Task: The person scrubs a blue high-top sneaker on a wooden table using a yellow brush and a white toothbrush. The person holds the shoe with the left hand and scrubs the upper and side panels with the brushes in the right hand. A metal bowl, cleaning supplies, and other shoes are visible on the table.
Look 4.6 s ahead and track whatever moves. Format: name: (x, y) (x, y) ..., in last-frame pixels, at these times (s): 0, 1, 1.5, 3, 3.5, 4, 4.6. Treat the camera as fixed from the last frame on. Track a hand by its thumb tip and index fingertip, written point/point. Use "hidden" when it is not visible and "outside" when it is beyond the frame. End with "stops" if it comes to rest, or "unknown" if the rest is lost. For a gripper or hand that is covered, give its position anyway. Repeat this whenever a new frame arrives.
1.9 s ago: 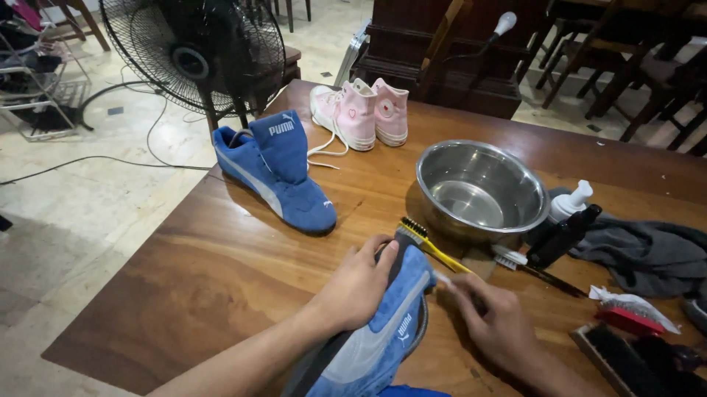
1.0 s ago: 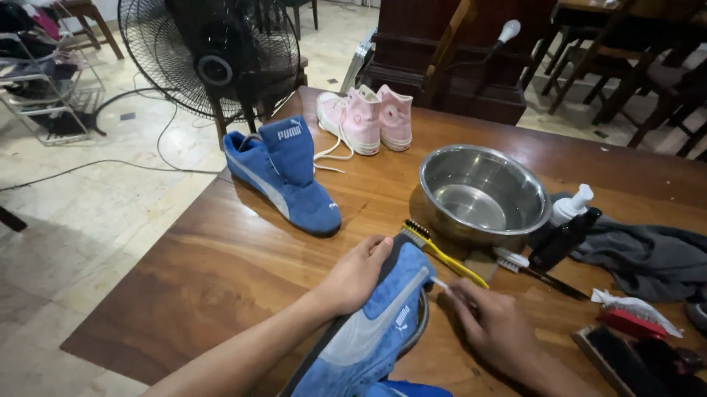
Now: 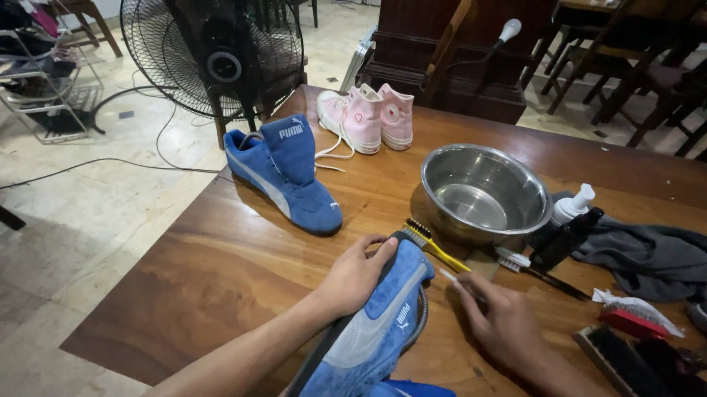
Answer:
thin white toothbrush: (454, 280) (451, 284) (446, 290) (441, 303) (445, 295) (454, 278) (447, 290)
right hand: (454, 293)/(453, 291) (450, 294)/(451, 296) (448, 301)/(448, 301) (446, 314)/(439, 306) (448, 306)/(441, 302) (453, 286)/(453, 294) (457, 301)/(450, 295)

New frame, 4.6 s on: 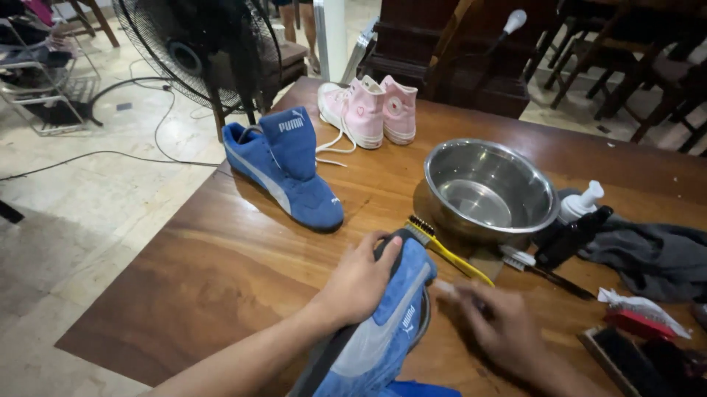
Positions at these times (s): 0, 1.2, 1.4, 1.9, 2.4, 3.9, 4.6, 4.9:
blue suede Puma sneaker: (376, 323) (376, 326) (375, 325) (375, 323) (375, 323) (372, 323) (375, 342) (373, 341)
thin white toothbrush: (451, 289) (445, 299) (451, 290) (457, 277) (451, 285) (458, 258) (465, 273) (466, 276)
left hand: (398, 238)/(395, 241) (398, 239)/(395, 242) (397, 239)/(395, 243) (396, 236)/(394, 240) (397, 237)/(394, 240) (416, 265)/(390, 236) (425, 259)/(421, 258) (422, 254)/(419, 257)
right hand: (461, 301)/(454, 295) (448, 308)/(441, 303) (453, 300)/(449, 294) (458, 287)/(455, 284) (452, 295)/(448, 287) (460, 284)/(463, 252) (441, 315)/(438, 264) (450, 311)/(435, 270)

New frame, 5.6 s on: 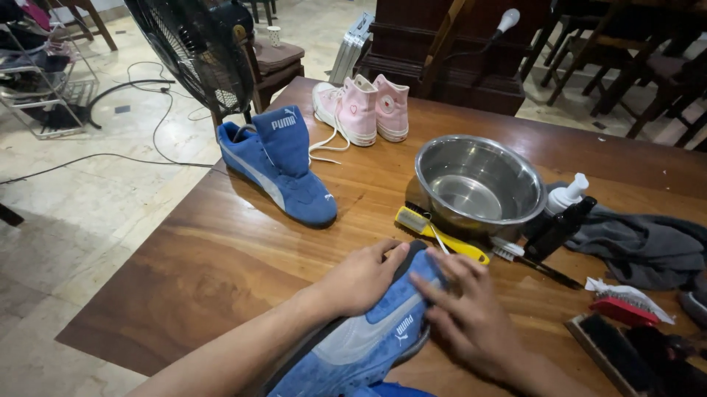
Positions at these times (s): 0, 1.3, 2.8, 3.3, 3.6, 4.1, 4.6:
blue suede Puma sneaker: (360, 330) (362, 329) (363, 323) (364, 306) (361, 303) (366, 310) (365, 315)
thin white toothbrush: (442, 245) (446, 250) (451, 261) (449, 255) (439, 243) (446, 260) (466, 298)
yellow brush: (440, 237) (440, 237) (440, 237) (443, 233) (436, 228) (447, 229) (464, 232)
left hand: (408, 245)/(407, 248) (407, 243)/(404, 245) (431, 243)/(407, 244) (425, 238)/(400, 239) (412, 238)/(408, 240) (398, 240)/(403, 239) (399, 235)/(409, 232)
right hand: (429, 309)/(412, 276) (423, 327)/(408, 287) (454, 276)/(451, 248) (453, 267)/(451, 246) (447, 259)/(445, 241) (465, 257)/(456, 242) (488, 265)/(491, 246)

